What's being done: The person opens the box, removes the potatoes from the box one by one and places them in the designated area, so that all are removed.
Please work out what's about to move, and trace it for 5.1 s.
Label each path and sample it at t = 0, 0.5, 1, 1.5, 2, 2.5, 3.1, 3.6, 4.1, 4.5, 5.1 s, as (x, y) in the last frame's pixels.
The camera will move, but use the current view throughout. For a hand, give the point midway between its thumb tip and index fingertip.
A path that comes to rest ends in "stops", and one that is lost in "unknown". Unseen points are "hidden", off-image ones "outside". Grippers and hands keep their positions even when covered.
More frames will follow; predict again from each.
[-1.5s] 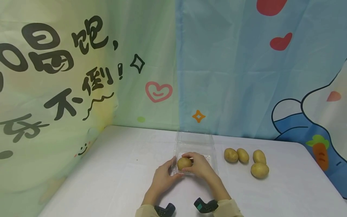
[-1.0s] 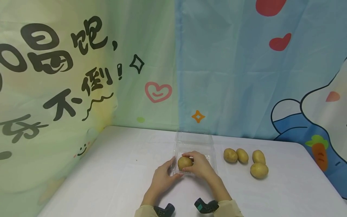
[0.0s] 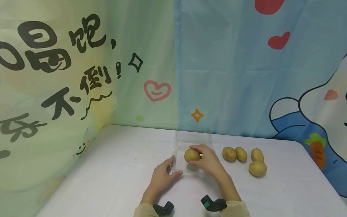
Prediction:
yellow potato: (192, 156) (206, 154) (224, 154) (238, 156) (242, 161) (242, 163) (241, 164) (240, 165) stops
right hand: (193, 153) (206, 152) (224, 150) (237, 152) (241, 156) (242, 158) (240, 159) stops

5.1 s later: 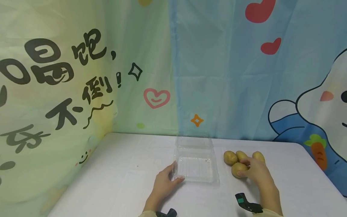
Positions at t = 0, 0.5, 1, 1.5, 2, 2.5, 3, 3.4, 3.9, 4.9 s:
right hand: (242, 165) (242, 165) (243, 165) (244, 165) (246, 164) (242, 165) (242, 164) (243, 165) (243, 164) (239, 157)

